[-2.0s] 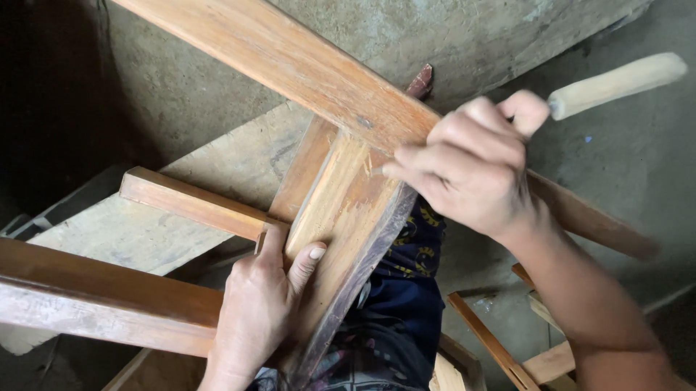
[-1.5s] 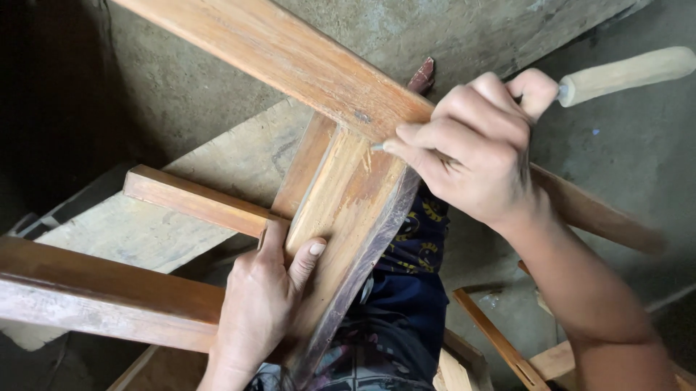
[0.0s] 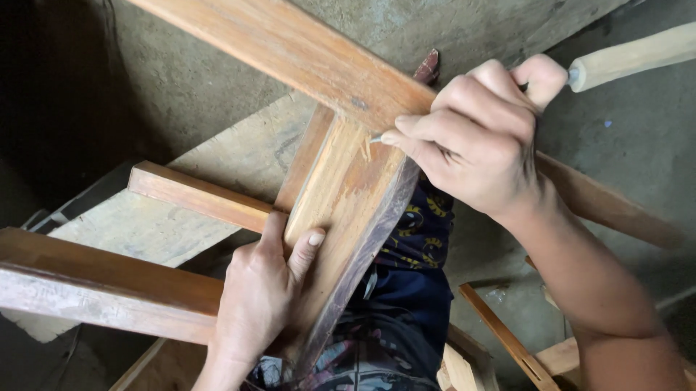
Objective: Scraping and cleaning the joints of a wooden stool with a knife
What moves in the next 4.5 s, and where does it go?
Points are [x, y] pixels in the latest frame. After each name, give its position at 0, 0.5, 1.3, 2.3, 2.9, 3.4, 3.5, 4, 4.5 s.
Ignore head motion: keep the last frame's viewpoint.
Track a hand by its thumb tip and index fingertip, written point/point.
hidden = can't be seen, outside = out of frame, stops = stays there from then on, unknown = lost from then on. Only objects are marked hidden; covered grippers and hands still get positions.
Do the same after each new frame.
wooden stool: [348, 182] [349, 188] [349, 186] [350, 189] [352, 195] [357, 202] [354, 199] [363, 205] [358, 197]
knife with pale wooden handle: [563, 79] [571, 73] [552, 79] [556, 70] [541, 103] [524, 86] [520, 93] hidden hidden
left hand: [319, 237]/[289, 244] [320, 241]/[295, 244] [321, 242]/[290, 249] [324, 243]/[294, 242] [329, 243]/[297, 253] [325, 236]/[297, 230] [325, 243]/[295, 234] [327, 247]/[309, 242] [323, 244]/[308, 247]
right hand: [372, 124]/[405, 133] [371, 113]/[406, 130] [361, 135]/[395, 145] [361, 130]/[393, 138] [371, 159]/[400, 167] [376, 100]/[390, 88] [390, 90]/[398, 79] [420, 89]/[419, 82] [410, 88]/[411, 78]

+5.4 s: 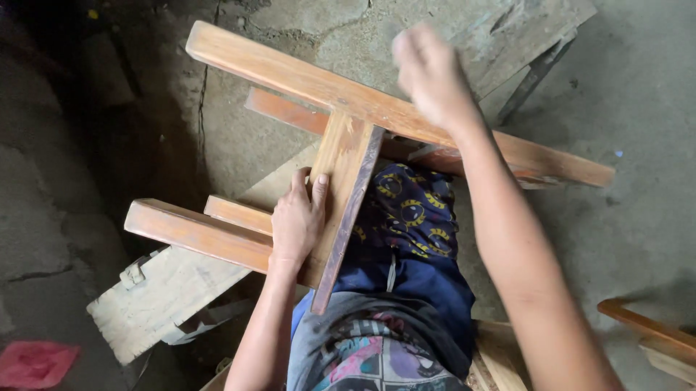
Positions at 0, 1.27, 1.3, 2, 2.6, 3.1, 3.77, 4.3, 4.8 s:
wooden stool: [344, 163] [354, 153] [355, 152] [346, 157] stops
knife with pale wooden handle: hidden [445, 96] [446, 95] [437, 76] [352, 138] [353, 126] [353, 139] [355, 148] [354, 140]
left hand: [323, 178]/[312, 174] [357, 162]/[349, 130] [358, 163]/[350, 131] [329, 192]/[308, 188] stops
right hand: [399, 46]/[402, 68] [362, 127]/[393, 124] [362, 128]/[393, 125] [353, 112]/[386, 111] [356, 134]/[390, 126] [360, 117]/[390, 109] [358, 129]/[394, 119] stops

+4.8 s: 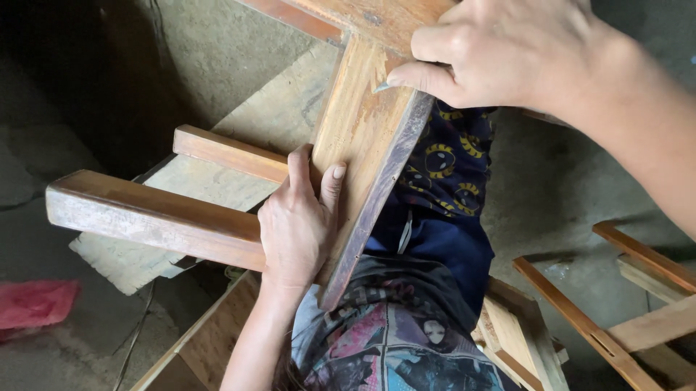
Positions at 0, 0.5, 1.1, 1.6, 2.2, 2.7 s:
wooden stool: [363, 111] [358, 273] [358, 140] [363, 131] [360, 123] [368, 132]
knife with pale wooden handle: [384, 87] [423, 265] [335, 196] [300, 168] [305, 171] [320, 199]
left hand: [339, 167]/[312, 157] [281, 297]/[331, 239] [229, 202]/[245, 225] [345, 112]/[338, 88] [341, 121]/[344, 96] [367, 159]/[385, 137]
right hand: [393, 70]/[459, 56] [381, 198]/[374, 221] [578, 19]/[561, 70] [560, 3]/[555, 58] [555, 3]/[551, 48] [557, 12]/[556, 61]

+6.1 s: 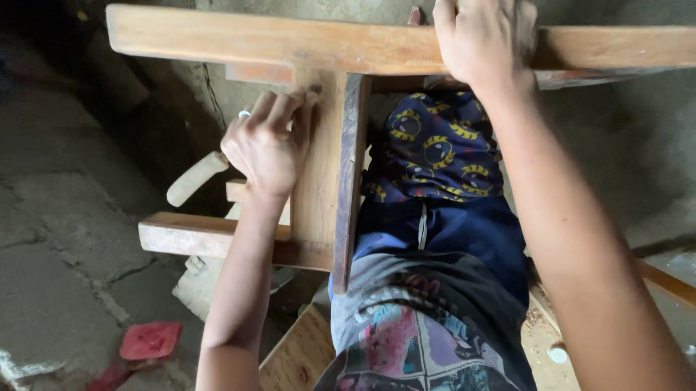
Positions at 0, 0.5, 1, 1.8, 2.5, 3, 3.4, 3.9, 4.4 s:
wooden stool: [326, 141] [325, 139] [331, 142] [338, 120] [344, 126] [343, 124] [343, 127] [341, 129] [343, 135]
knife with pale wooden handle: [231, 155] [233, 150] [244, 158] [243, 148] [242, 151] [233, 151] [237, 151] [248, 156] [265, 164]
left hand: [316, 88]/[302, 106] [312, 83]/[301, 108] [325, 93]/[314, 109] [304, 82]/[294, 92] [309, 93]/[305, 95] [300, 98]/[294, 108] [297, 88]/[290, 101] [298, 90]/[293, 102] [335, 101]/[323, 113]
right hand: outside/[460, 4] outside/[455, 6] outside/[465, 2] outside/[460, 28] outside/[453, 25] outside/[459, 20] outside/[457, 21] outside/[450, 27] outside/[458, 35]

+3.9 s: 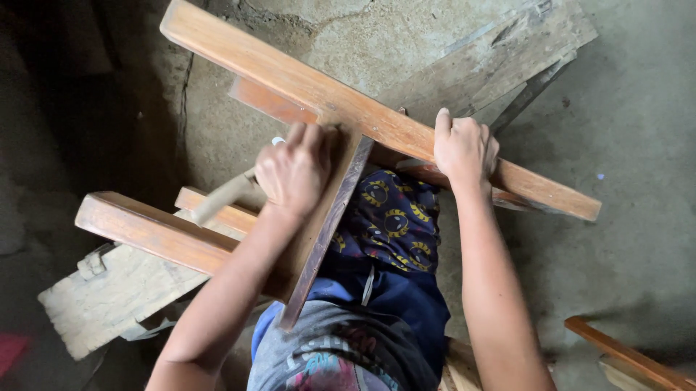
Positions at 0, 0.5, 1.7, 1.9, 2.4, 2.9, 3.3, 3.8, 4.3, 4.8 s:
knife with pale wooden handle: [259, 174] [274, 186] [285, 187] [282, 163] [292, 81] [284, 88] stops
left hand: [325, 136]/[317, 144] [352, 156]/[338, 161] [363, 153]/[353, 149] [357, 132]/[344, 134] [379, 119]/[350, 115] [372, 134]/[334, 128] [372, 137]/[334, 131] [365, 123]/[337, 111] [367, 132]/[332, 125] [361, 141]/[340, 126]
right hand: [445, 110]/[441, 136] [454, 112]/[446, 143] [466, 114]/[455, 147] [466, 112]/[456, 144] [455, 115]/[454, 148] [449, 113]/[453, 153] [450, 111]/[451, 153] [390, 82]/[392, 123] [397, 86]/[396, 126] [396, 85]/[397, 123]

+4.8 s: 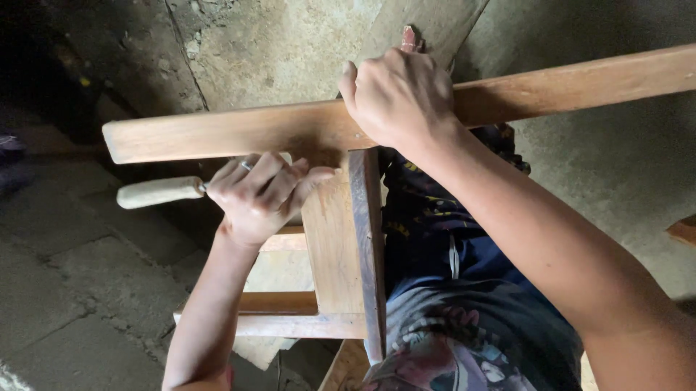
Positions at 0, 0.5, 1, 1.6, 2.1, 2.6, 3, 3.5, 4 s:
knife with pale wooden handle: [211, 187] [208, 183] [217, 188] [211, 191] [214, 207] [214, 186] [209, 183] [218, 195] [199, 188]
left hand: [334, 171]/[300, 172] [329, 153]/[290, 162] [343, 178]/[306, 175] [327, 167]/[287, 176] [327, 175]/[296, 182] [333, 164]/[291, 176] [321, 156]/[290, 161] [336, 184]/[300, 183] [313, 159]/[282, 165]

